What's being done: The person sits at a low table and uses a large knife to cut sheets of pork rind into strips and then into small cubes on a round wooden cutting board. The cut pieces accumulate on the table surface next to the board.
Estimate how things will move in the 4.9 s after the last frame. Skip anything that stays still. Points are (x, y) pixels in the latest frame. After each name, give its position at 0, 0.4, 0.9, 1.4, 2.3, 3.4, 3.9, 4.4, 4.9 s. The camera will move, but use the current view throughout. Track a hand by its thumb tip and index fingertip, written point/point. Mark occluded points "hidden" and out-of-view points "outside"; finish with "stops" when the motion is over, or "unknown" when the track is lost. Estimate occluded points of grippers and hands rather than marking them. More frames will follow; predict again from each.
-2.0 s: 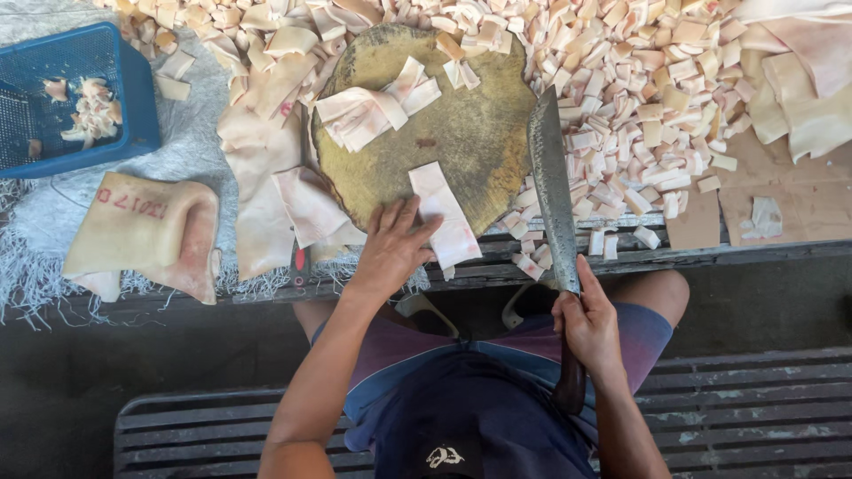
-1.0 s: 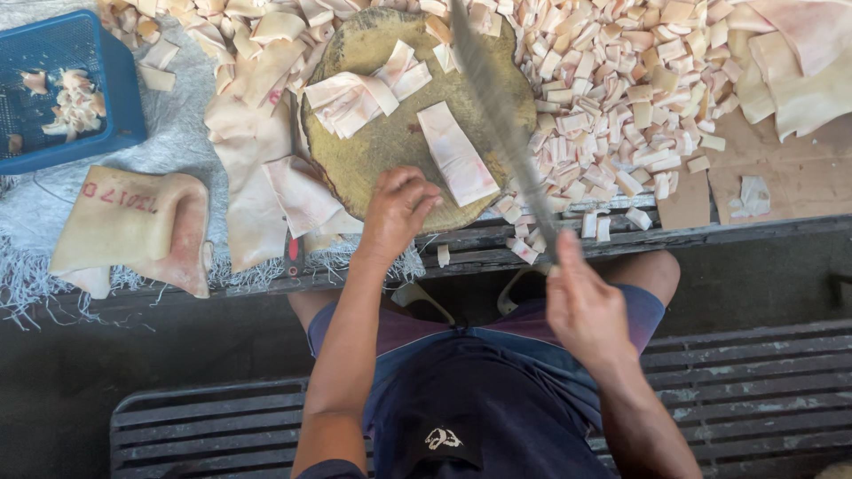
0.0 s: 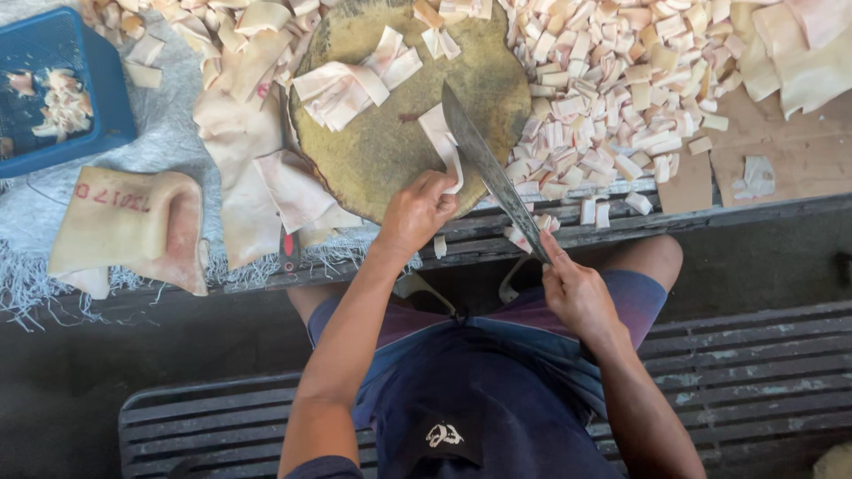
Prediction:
large knife: (503, 189) (475, 184) (608, 129) (481, 184) (557, 198) (479, 186) (499, 141) (536, 132) (560, 145)
pork rind strip: (443, 144) (429, 164) (428, 175) (403, 177) (376, 106) stops
pork rind strip: hidden (471, 178) (471, 178) (475, 180) (483, 183) (433, 200) (439, 197) stops
left hand: (448, 191)/(449, 180) (441, 214)/(441, 202) (442, 223)/(442, 208) (393, 176)/(388, 172) (463, 183)/(454, 172) (400, 235)/(395, 208) (411, 223)/(407, 205) (415, 218)/(408, 204) (419, 213)/(415, 202)
right hand: (546, 269)/(545, 228) (520, 269)/(517, 226) (555, 256)/(593, 227) (511, 255)/(511, 210) (560, 261)/(578, 224) (522, 277)/(521, 234) (533, 275)/(537, 233) (544, 272)/(563, 240) (558, 274)/(585, 236)

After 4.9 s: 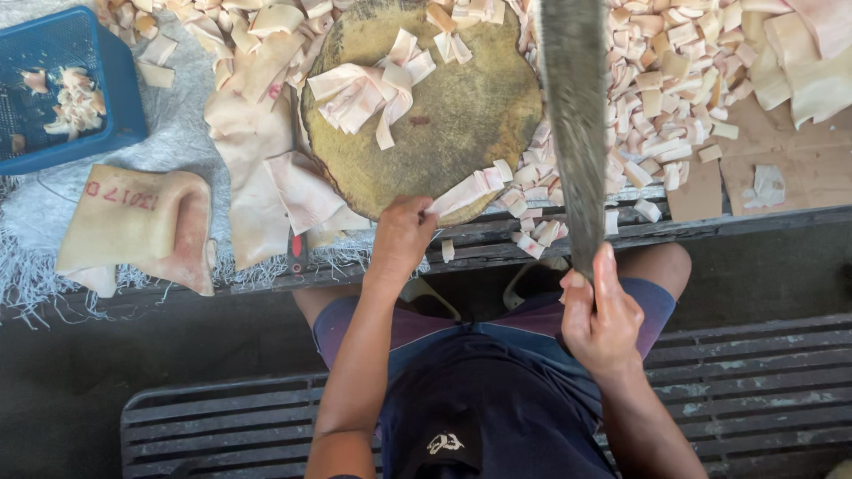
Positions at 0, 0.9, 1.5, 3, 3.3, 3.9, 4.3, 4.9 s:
large knife: (580, 153) (490, 188) (499, 187) (544, 161) (487, 203) (485, 199) (537, 150) (494, 172)
pork rind strip: (395, 110) (395, 110) (395, 110) (441, 209) (441, 209) (446, 210) (452, 203) (453, 204)
left hand: (433, 216)/(430, 206) (438, 211)/(435, 200) (397, 163)/(370, 132) (396, 234)/(397, 220) (410, 244)/(398, 219) (420, 234)/(414, 217) (429, 224)/(422, 211) (439, 222)/(430, 212)
right hand: (574, 283)/(603, 246) (538, 291)/(540, 249) (538, 293)/(549, 245) (572, 285)/(590, 246) (532, 294)/(527, 249) (533, 295)/(527, 252) (555, 291)/(575, 262) (534, 291)/(536, 266)

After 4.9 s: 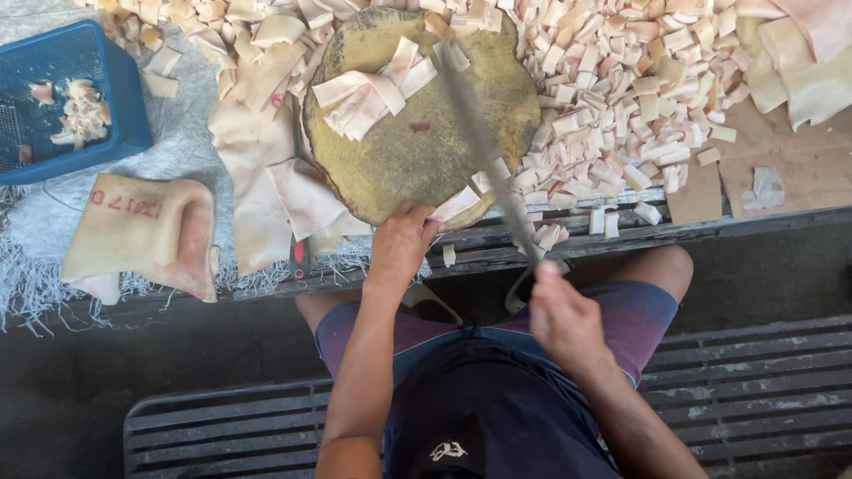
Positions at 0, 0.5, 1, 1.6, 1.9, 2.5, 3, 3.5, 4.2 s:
large knife: (495, 173) (507, 157) (482, 225) (574, 168) (574, 167) (567, 193) (564, 144) (532, 174) (565, 145)
pork rind strip: hidden (345, 85) (345, 85) (347, 90) (366, 100) (460, 188) (483, 185) (472, 196) (464, 197)
left hand: (440, 223)/(432, 214) (433, 234)/(417, 209) (365, 152)/(352, 129) (387, 134)/(378, 117) (397, 120)/(395, 109) (437, 204)/(438, 196) (464, 204)/(466, 181) (462, 221)/(454, 185) (431, 228)/(426, 205)
right hand: (536, 292)/(537, 267) (542, 297)/(557, 268) (542, 321)/(545, 275) (591, 237)/(603, 198) (593, 236)/(602, 197) (584, 264)/(591, 224) (588, 261)/(606, 223) (566, 274)/(574, 232) (577, 284)/(599, 250)

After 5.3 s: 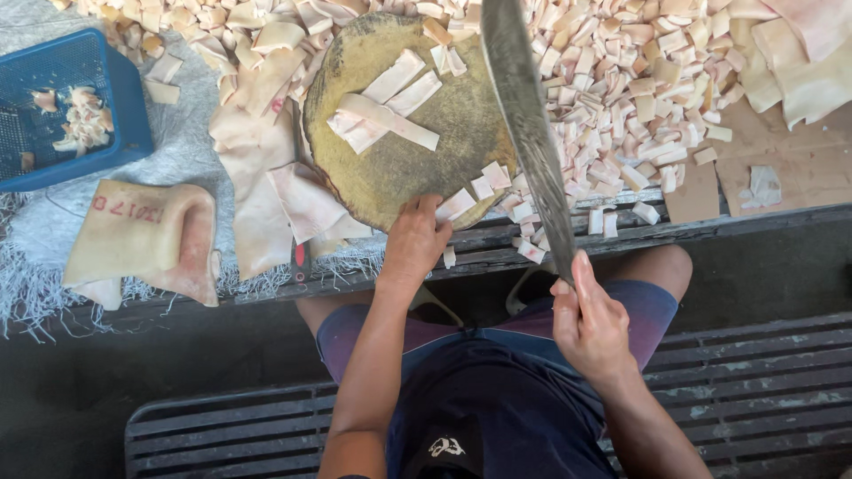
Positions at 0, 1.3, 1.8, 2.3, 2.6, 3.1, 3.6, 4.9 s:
large knife: (537, 157) (498, 227) (560, 192) (545, 195) (574, 143) (524, 166) (497, 192) (521, 153)
pork rind strip: (390, 121) (411, 135) (411, 153) (478, 190) (475, 191) (465, 202) (443, 217) (442, 209)
left hand: (446, 224)/(437, 200) (393, 142)/(397, 117) (408, 139)/(410, 127) (444, 217)/(460, 188) (442, 223)/(451, 204) (452, 227)/(450, 191) (424, 236)/(419, 212) (443, 230)/(425, 199)
right hand: (565, 289)/(581, 254) (558, 308)/(563, 266) (583, 256)/(587, 219) (570, 272)/(580, 230) (584, 281)/(606, 242) (562, 286)/(573, 245) (538, 290)/(542, 245) (543, 299)/(558, 265)

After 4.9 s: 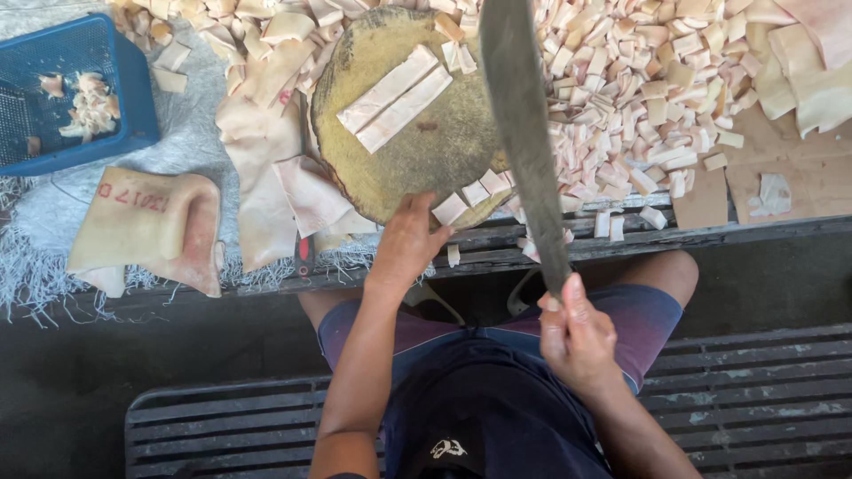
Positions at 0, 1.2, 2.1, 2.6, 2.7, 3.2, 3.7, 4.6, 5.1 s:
large knife: (530, 153) (607, 163) (553, 189) (507, 186) (518, 181) (497, 196) (497, 189) (583, 136) (555, 151)
pork rind strip: (403, 109) (417, 100) (479, 173) (488, 186) (485, 187) (455, 207) (461, 200) (465, 197) (459, 201)
left hand: (448, 229)/(431, 196) (405, 140)/(383, 117) (471, 187)/(473, 160) (473, 206)/(473, 180) (468, 212)/(465, 179) (423, 225)/(420, 199) (434, 228)/(428, 198) (444, 218)/(441, 200) (449, 224)/(442, 201)
right hand: (548, 302)/(564, 269) (609, 238)/(621, 198) (570, 274)/(583, 231) (547, 283)/(545, 237) (553, 275)/(558, 231) (537, 286)/(536, 241) (537, 285)/(536, 242) (579, 282)/(608, 252) (570, 289)/(593, 253)

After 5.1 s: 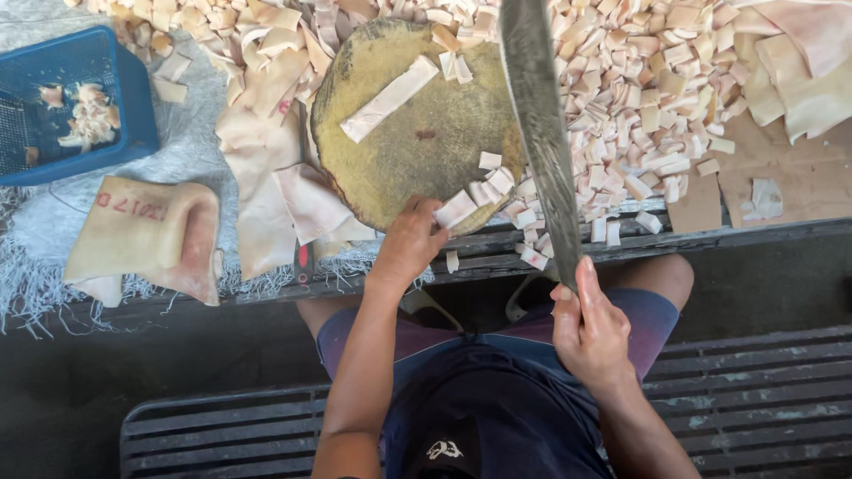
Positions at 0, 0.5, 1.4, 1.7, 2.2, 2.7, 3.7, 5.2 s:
large knife: (549, 160) (514, 169) (508, 212) (562, 189) (584, 157) (513, 191) (477, 198) (520, 156)
pork rind strip: (389, 98) (389, 98) (400, 94) (424, 118) (468, 194) (455, 197) (445, 205) (451, 209)
left hand: (446, 231)/(438, 209) (445, 229)/(437, 208) (392, 127)/(359, 95) (407, 159)/(404, 138) (439, 224)/(442, 199) (430, 227)/(429, 202) (418, 232)/(413, 216) (435, 212)/(433, 206)
right hand: (565, 294)/(587, 258) (556, 303)/(567, 262) (557, 286)/(563, 247) (583, 251)/(590, 214) (590, 268)/(616, 228) (547, 278)/(549, 234) (528, 291)/(524, 247) (547, 294)/(563, 262)

